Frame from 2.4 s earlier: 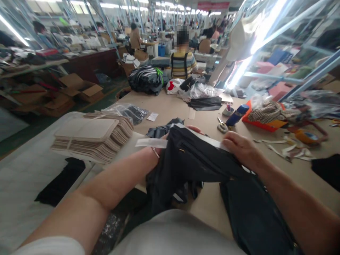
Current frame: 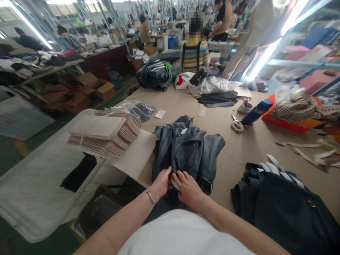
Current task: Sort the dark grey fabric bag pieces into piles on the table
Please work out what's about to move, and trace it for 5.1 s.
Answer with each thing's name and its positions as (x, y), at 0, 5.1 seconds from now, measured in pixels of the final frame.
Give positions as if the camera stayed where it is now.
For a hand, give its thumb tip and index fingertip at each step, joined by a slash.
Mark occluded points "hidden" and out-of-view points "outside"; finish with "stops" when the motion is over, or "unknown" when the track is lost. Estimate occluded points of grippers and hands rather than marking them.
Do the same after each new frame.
left hand: (171, 166)/(175, 172) (171, 154)/(169, 152)

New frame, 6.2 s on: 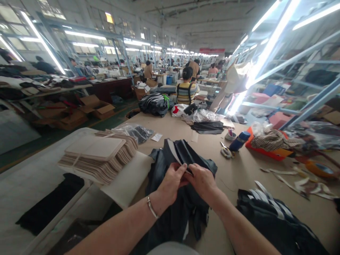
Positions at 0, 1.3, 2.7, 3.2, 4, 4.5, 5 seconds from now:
dark grey fabric bag piece: (183, 170) (191, 192) hidden outside hidden hidden hidden
dark grey fabric bag piece: hidden (206, 168) (206, 168) (207, 178) (205, 160) (190, 169) (183, 170)
left hand: (186, 167)/(184, 166) (173, 171)/(174, 173) (180, 182)/(181, 181) (192, 186)/(192, 187) (208, 171)/(208, 168) unknown
right hand: (187, 172)/(190, 174) (206, 206)/(210, 212) unknown

